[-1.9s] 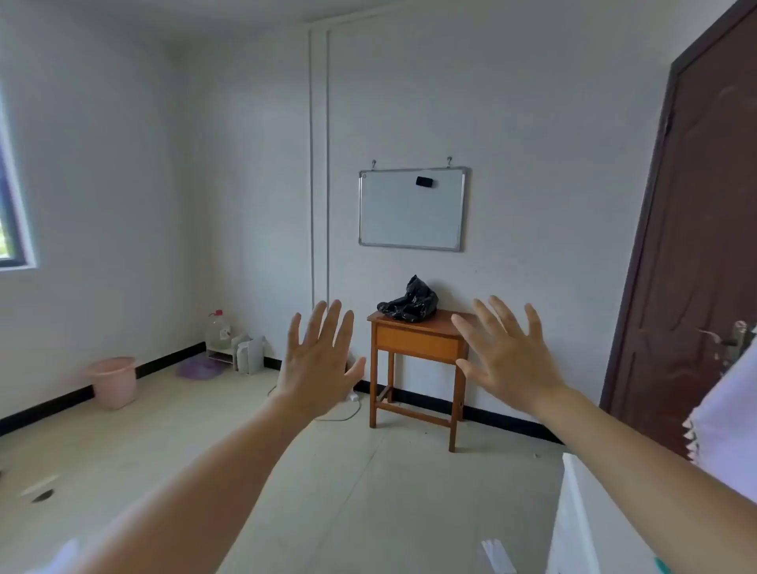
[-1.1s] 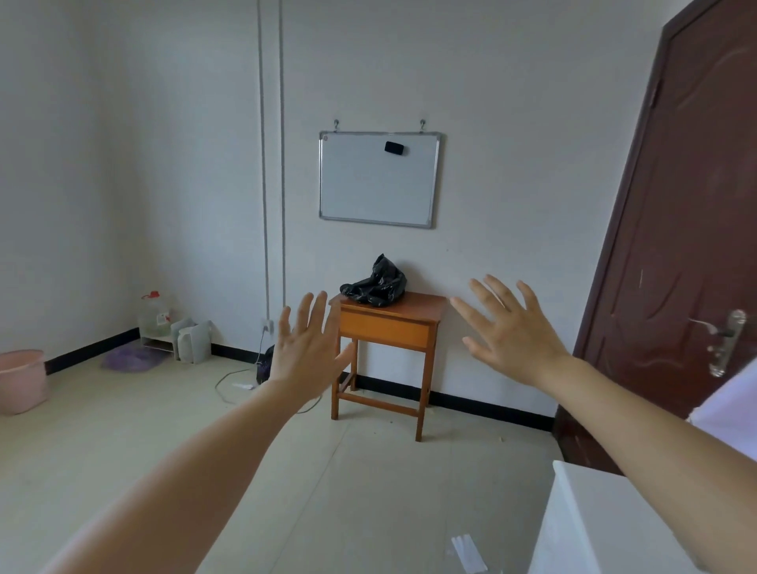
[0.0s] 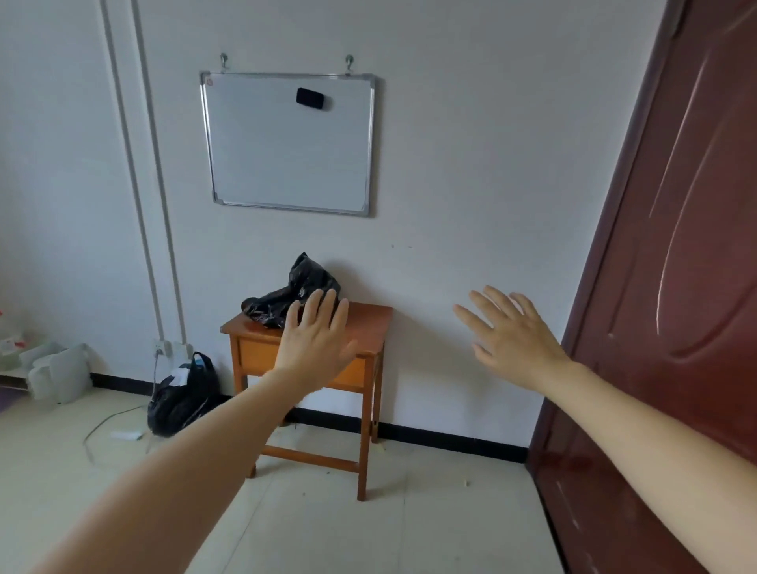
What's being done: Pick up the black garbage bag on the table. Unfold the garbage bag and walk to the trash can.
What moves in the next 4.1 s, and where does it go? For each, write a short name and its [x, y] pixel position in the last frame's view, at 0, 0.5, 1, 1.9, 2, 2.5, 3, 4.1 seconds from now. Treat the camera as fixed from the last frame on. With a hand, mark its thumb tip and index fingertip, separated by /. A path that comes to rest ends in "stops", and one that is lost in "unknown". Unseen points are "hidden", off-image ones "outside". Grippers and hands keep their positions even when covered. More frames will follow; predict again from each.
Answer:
black garbage bag: [296, 292] [296, 292] [296, 292] [296, 292] [302, 300] [302, 323] [317, 324] [274, 357]
left hand: [355, 336]/[343, 291] [407, 296]/[397, 274] [347, 273]/[335, 257] [320, 289]/[303, 281] [318, 286]/[297, 278] [305, 294]/[283, 282] [299, 284]/[297, 289] [263, 305]/[271, 303]
right hand: [477, 349]/[465, 312] [474, 301]/[465, 285] [417, 275]/[405, 253] [353, 291]/[340, 281] [341, 286]/[328, 276] [311, 285]/[297, 274] [322, 272]/[315, 271] [286, 281]/[283, 283]

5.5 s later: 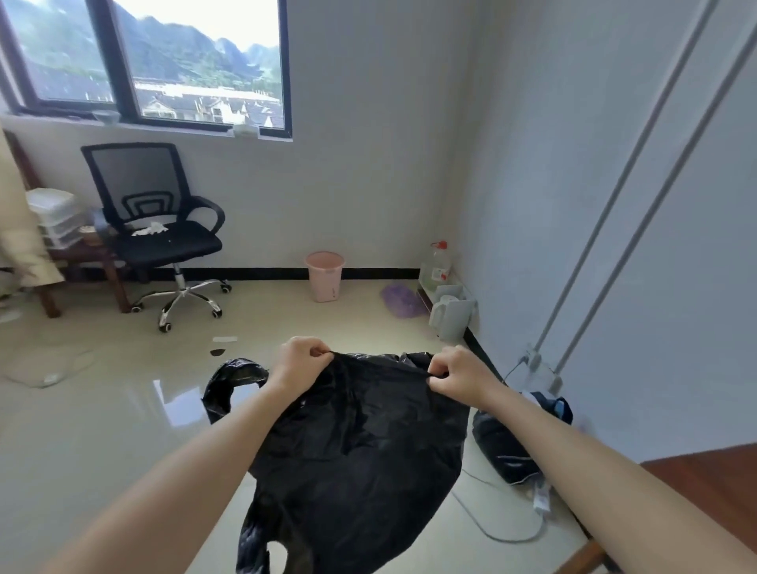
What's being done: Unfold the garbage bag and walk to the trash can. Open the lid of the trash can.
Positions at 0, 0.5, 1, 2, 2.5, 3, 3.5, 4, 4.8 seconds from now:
black garbage bag: [352, 450] [315, 340] [293, 276] [336, 235] [314, 209] [318, 212] [323, 225] [327, 273] [331, 296]
left hand: [329, 353]/[330, 357] [303, 276]/[305, 280] [302, 235]/[304, 238] [321, 218]/[322, 221] [308, 192]/[310, 194] [311, 202]/[313, 206] [316, 218]/[318, 220] [324, 261]/[325, 264] [319, 284]/[317, 285]
right hand: [429, 378]/[431, 381] [371, 296]/[371, 298] [326, 251]/[325, 234] [351, 222]/[350, 222] [335, 199]/[335, 202] [335, 211]/[334, 212] [338, 226]/[338, 226] [342, 272]/[341, 271] [338, 286]/[338, 284]

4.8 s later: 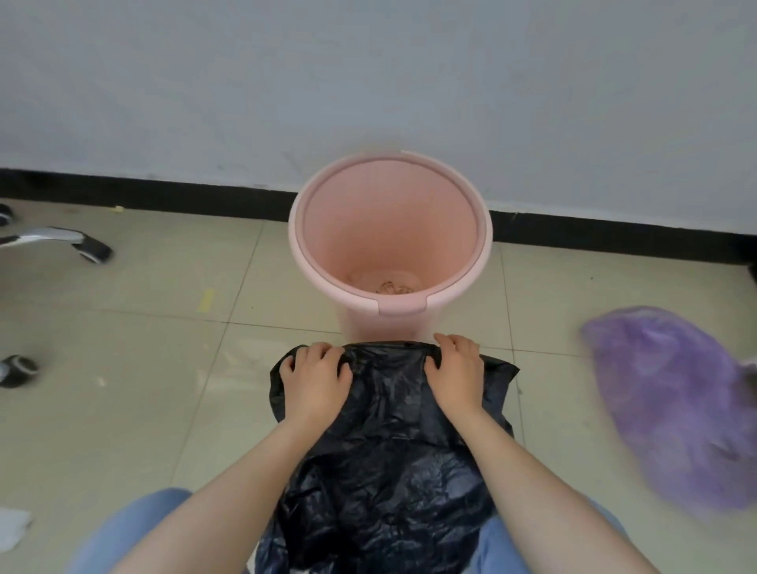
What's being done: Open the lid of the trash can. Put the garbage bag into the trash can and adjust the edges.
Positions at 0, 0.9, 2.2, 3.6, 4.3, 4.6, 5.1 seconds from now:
black garbage bag: [388, 456] [388, 434] [388, 434] [391, 452] [405, 503] [434, 482] [415, 348]
pink trash can ring lid: [390, 228] [387, 220] [375, 97] [395, 51] stops
left hand: [343, 357]/[340, 344] [358, 325]/[320, 257] [316, 343]/[304, 273] [367, 384]/[337, 330] [388, 422]/[384, 389] [418, 407]/[396, 414] [327, 283]/[300, 329]
right hand: [433, 357]/[437, 337] [407, 292]/[397, 271] [398, 28]/[403, 8] [455, 392]/[473, 353] [462, 398]/[459, 389] [553, 365]/[548, 360] [411, 164]/[395, 133]

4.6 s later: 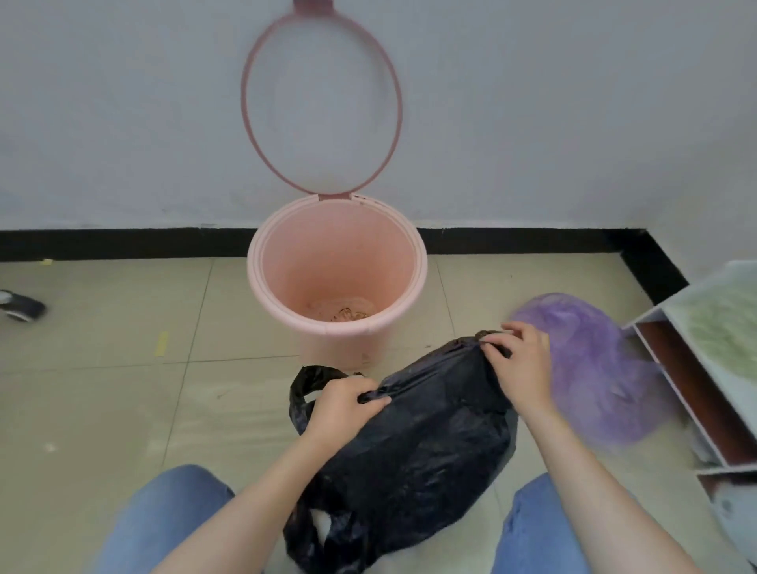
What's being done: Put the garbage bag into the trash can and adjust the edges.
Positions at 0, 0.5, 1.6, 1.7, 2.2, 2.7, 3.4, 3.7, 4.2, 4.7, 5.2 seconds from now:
black garbage bag: [408, 450] [382, 328] [348, 324] [357, 320] [355, 302] [322, 290] [312, 272] [317, 261] [329, 270] [331, 245] [326, 256]
left hand: [386, 396]/[369, 405] [303, 298]/[287, 337] [330, 307]/[311, 320] [331, 307]/[317, 306] [300, 254]/[255, 231] [257, 237]/[255, 222] [259, 288]/[252, 287] [281, 212]/[265, 187] [295, 289]/[279, 221] [360, 312]/[344, 255] [318, 236]/[335, 223]
right hand: [486, 344]/[482, 341] [359, 201]/[343, 178] [353, 277]/[355, 288] [371, 266]/[370, 257] [401, 256]/[389, 255] [354, 245]/[360, 229] [382, 225]/[375, 218] [364, 289]/[360, 276] [373, 237]/[362, 224] [407, 221]/[401, 201] [374, 247]/[374, 235]

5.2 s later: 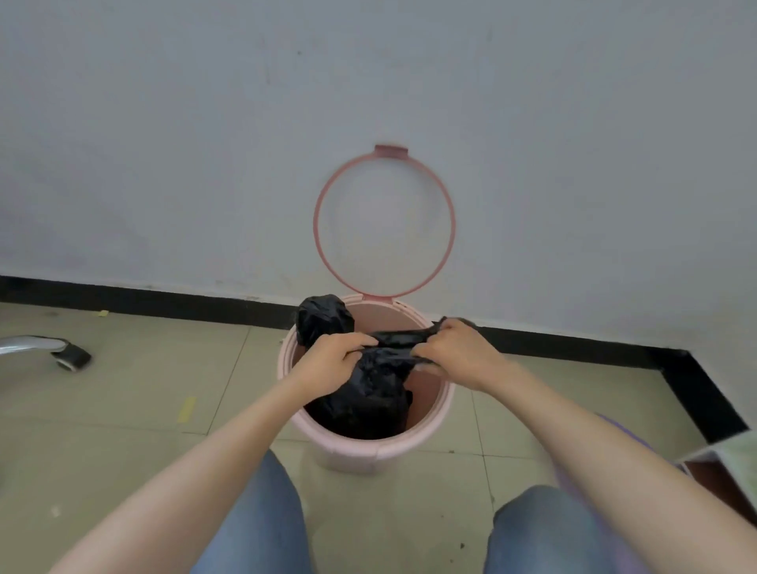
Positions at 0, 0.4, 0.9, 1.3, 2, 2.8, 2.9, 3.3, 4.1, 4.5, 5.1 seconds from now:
black garbage bag: [369, 379] [381, 373] [381, 367] [380, 372] [385, 381] [371, 378] [378, 370] [383, 366] [380, 375] [377, 373] [390, 369]
left hand: [360, 346]/[377, 334] [384, 354]/[377, 355] [356, 330]/[358, 315] [365, 434]/[369, 438] [389, 434]/[375, 396] [300, 397]/[288, 389] [308, 410]/[304, 395] [327, 396]/[321, 412] [342, 398]/[321, 392] [316, 401]/[282, 388] [312, 368]/[301, 349]
right hand: [412, 364]/[412, 349] [434, 318]/[432, 316] [433, 311]/[452, 315] [486, 412]/[470, 417] [468, 399]/[457, 385] [403, 488]/[385, 442] [414, 468]/[399, 425] [414, 414]/[401, 412] [424, 392]/[451, 380] [423, 391]/[428, 372] [428, 435]/[409, 411]

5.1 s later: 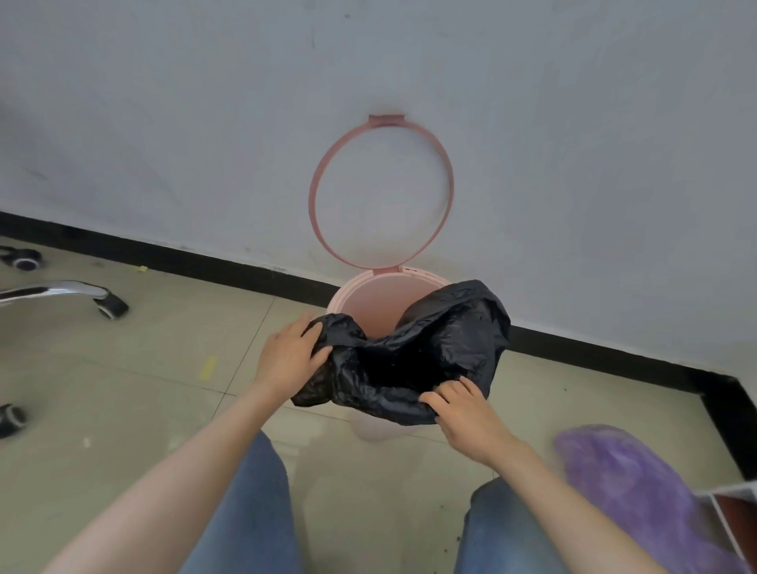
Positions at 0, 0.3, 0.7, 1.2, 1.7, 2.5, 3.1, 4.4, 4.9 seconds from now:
black garbage bag: [405, 355] [401, 352] [403, 347] [410, 355] [405, 378] [371, 435] [373, 437] [394, 452] [393, 461]
pink trash can: [388, 352] [396, 350] [392, 354] [392, 365] [392, 382] [363, 421] [363, 419] [394, 447] [389, 455]
left hand: [327, 344]/[318, 323] [303, 319]/[311, 328] [278, 346]/[280, 343] [366, 371]/[327, 345] [345, 354]/[323, 322] [300, 346]/[293, 343] [297, 350]/[296, 337] [338, 348]/[340, 354] [339, 369]/[323, 347]
right hand: [435, 426]/[419, 399] [364, 406]/[351, 368] [392, 426]/[376, 389] [388, 446]/[379, 416] [444, 352]/[450, 317] [452, 361]/[447, 345] [459, 354]/[454, 356] [451, 363]/[450, 369] [447, 385]/[454, 355]

